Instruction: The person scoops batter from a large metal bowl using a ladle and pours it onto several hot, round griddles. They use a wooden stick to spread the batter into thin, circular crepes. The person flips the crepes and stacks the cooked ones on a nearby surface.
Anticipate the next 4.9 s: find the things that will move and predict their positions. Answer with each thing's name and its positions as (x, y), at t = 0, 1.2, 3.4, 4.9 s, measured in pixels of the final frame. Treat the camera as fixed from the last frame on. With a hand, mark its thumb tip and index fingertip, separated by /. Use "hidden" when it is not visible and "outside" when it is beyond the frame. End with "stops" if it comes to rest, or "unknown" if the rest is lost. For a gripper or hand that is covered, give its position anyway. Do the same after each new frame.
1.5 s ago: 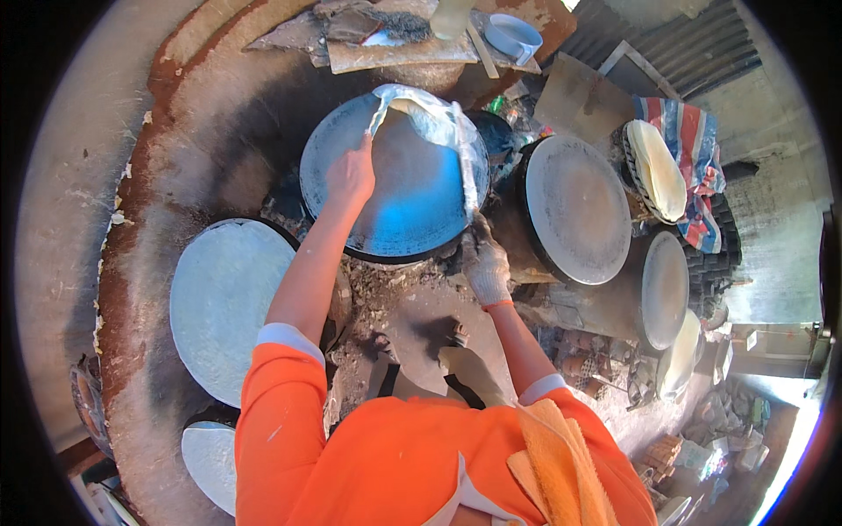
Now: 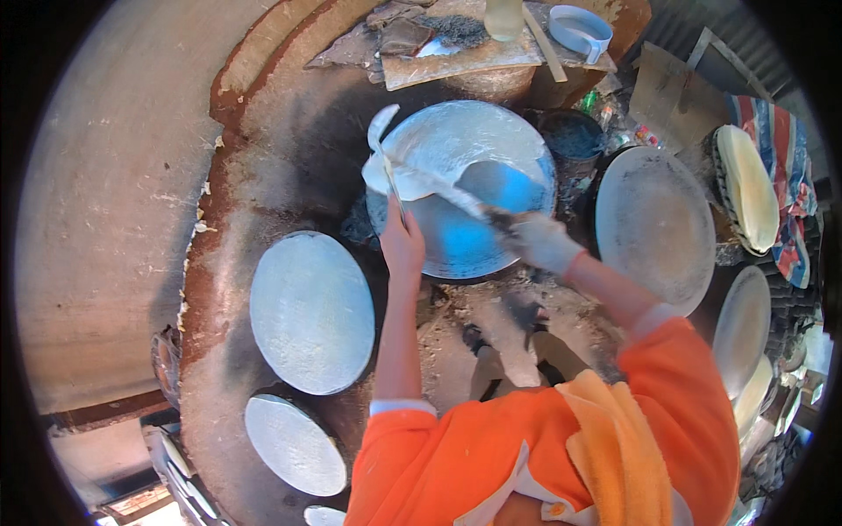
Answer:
metal ladle: (388, 168) (274, 270) (423, 247) (416, 275)
long flat spreader stick with wooden handle: (463, 201) (384, 258) (537, 224) (468, 232)
left hand: (410, 210)/(395, 189) (328, 340)/(303, 306) (435, 307)/(436, 274) (404, 292)/(424, 286)
right hand: (503, 230)/(509, 224) (414, 314)/(417, 313) (537, 257)/(528, 247) (498, 283)/(499, 267)

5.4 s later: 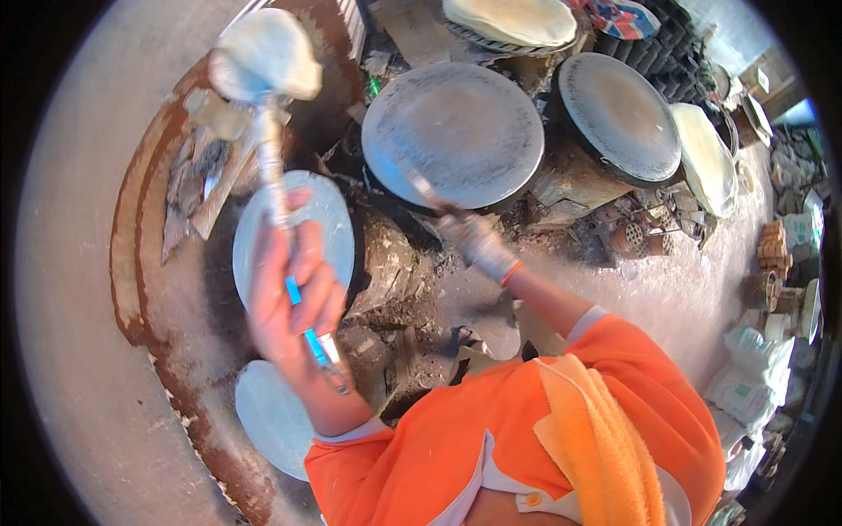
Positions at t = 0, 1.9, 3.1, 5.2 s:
metal ladle: (272, 171) (326, 172) (381, 232) (358, 302)
long flat spreader stick with wooden handle: (421, 187) (453, 114) (445, 142) (473, 203)
left hand: (271, 230)/(303, 190) (354, 219)/(350, 193) (410, 281)/(390, 257) (419, 343)/(382, 316)
right hand: (443, 235)/(440, 221) (509, 139)/(502, 135) (488, 155)/(474, 152) (507, 251)/(504, 259)

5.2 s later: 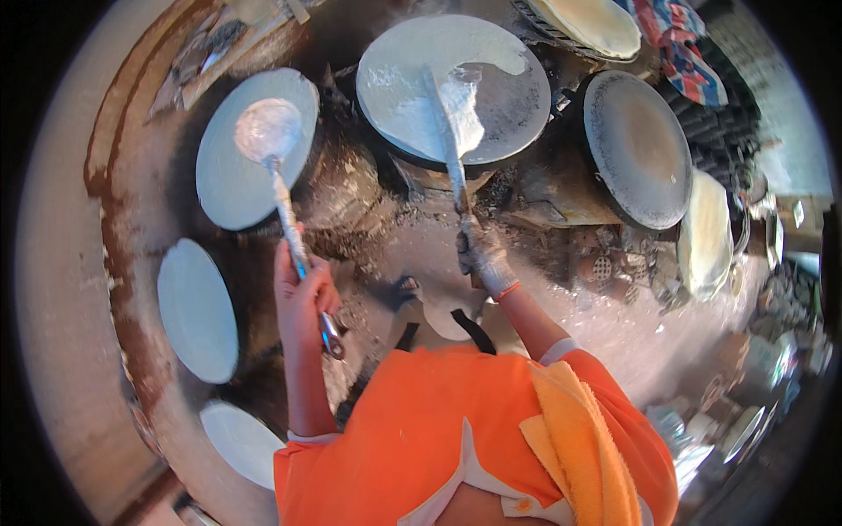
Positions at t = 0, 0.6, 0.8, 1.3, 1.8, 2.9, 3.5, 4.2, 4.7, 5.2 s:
metal ladle: (283, 204) (374, 178) (391, 165) (447, 153) (421, 115) (407, 155) (416, 155) (421, 134) (417, 131) (371, 248)
long flat spreader stick with wooden handle: (451, 158) (497, 153) (519, 136) (506, 154) (529, 113) (509, 109) (491, 120) (505, 133) (484, 119) (496, 149)
left hand: (325, 269)/(302, 228) (411, 254)/(387, 205) (427, 238)/(405, 193) (473, 229)/(449, 180) (411, 170)/(415, 146) (407, 203)/(420, 180) (415, 196)/(423, 180) (424, 163)/(421, 163) (409, 169)/(428, 166) (376, 263)/(394, 249)
right hand: (465, 218)/(461, 225) (521, 221)/(521, 229) (539, 176)/(538, 198) (541, 208)/(535, 219) (544, 189)/(555, 159) (519, 169)/(522, 158) (525, 172)/(520, 162) (499, 181)/(497, 166) (512, 190)/(514, 176) (523, 214)/(519, 195)

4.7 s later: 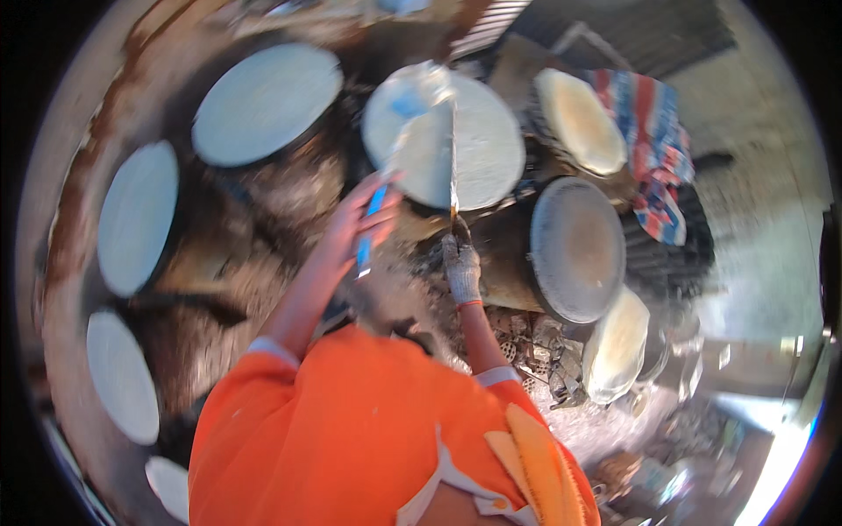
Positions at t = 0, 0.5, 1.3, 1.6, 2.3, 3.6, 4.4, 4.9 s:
metal ladle: (397, 147) (318, 220) outside outside outside outside (609, 303) (610, 247)
long flat spreader stick with wooden handle: (454, 171) (452, 200) (183, 388) (180, 435) (195, 464) (250, 417) (582, 310) (590, 293)
left hand: (377, 175)/(393, 178) (316, 235)/(336, 231) outside outside outside outside (596, 312)/(593, 318) (584, 248)/(589, 243)
right hand: (451, 239)/(457, 229) (453, 263)/(456, 247) (237, 403)/(226, 389) (238, 438)/(225, 426) (239, 438)/(239, 455) (315, 434)/(303, 421) (553, 342)/(543, 339) (558, 327)/(557, 323)

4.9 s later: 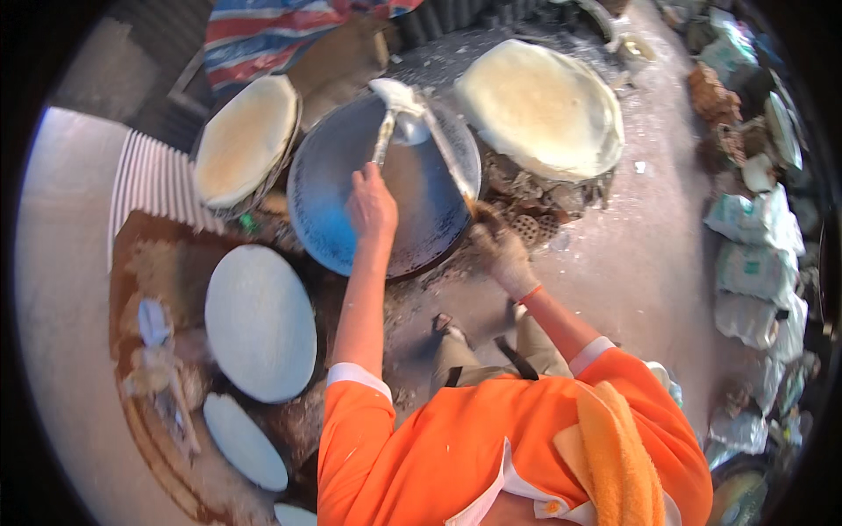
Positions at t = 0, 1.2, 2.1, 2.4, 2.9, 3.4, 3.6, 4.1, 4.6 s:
metal ladle: (383, 138) (347, 218) (291, 211) (301, 204) (330, 308) (325, 276) (374, 255) (389, 294) (420, 264)
long flat spreader stick with wooden handle: (451, 166) (383, 180) (372, 197) (375, 199) (355, 200) (398, 258) (371, 283) (383, 236) (409, 249)
left hand: (379, 184)/(372, 176) (350, 260)/(364, 265) (306, 241)/(315, 243) (323, 245)/(307, 229) (355, 353)/(332, 334) (341, 345)/(350, 322) (375, 295)/(386, 295) (391, 310)/(399, 311) (440, 294)/(434, 284)
right hand: (482, 231)/(482, 221) (427, 219)/(424, 201) (426, 217)/(414, 203) (424, 225)/(411, 211) (413, 224)/(400, 215) (448, 290)/(447, 302) (392, 311)/(389, 310) (401, 313)/(399, 307) (421, 315)/(422, 312)

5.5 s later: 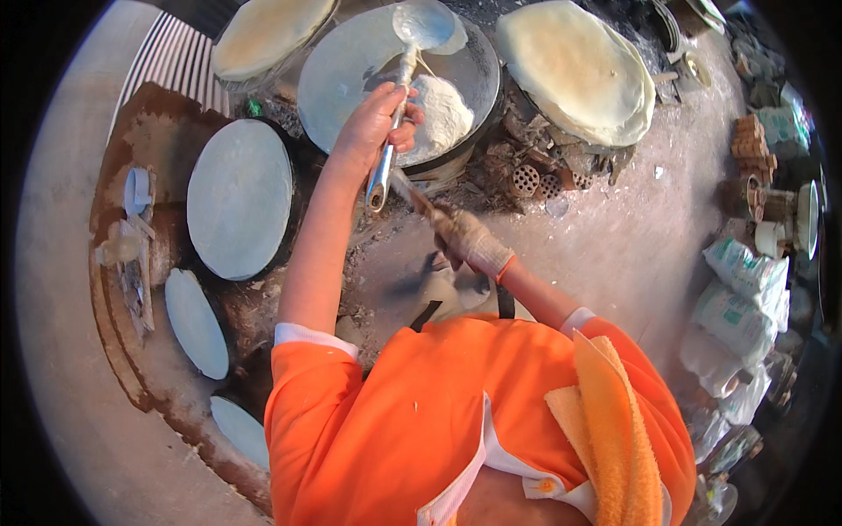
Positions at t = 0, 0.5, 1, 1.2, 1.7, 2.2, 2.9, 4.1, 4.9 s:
metal ladle: (403, 85) (361, 63) (352, 174) (357, 162) (310, 114) (297, 149) (311, 75) (286, 193) (375, 514)
long flat spreader stick with wooden handle: (399, 184) (436, 152) (464, 92) (457, 23) (505, 94) (473, 63) (434, 123) hidden (386, 521)
left hand: (401, 90)/(412, 97) (351, 67)/(368, 69) (360, 215)/(367, 197) (360, 210)/(371, 193) (302, 152)/(322, 141) (293, 181)/(316, 169) (308, 89)/(318, 87) (295, 214)/(306, 205) (389, 511)/(388, 505)
right hand: (441, 215)/(449, 236) (490, 181)/(490, 193) (522, 131)/(524, 143) (502, 62)/(509, 69) (498, 171)/(499, 160) (480, 140)/(477, 117) (490, 164)/(483, 141) (443, 178)/(436, 161) (376, 475)/(364, 471)

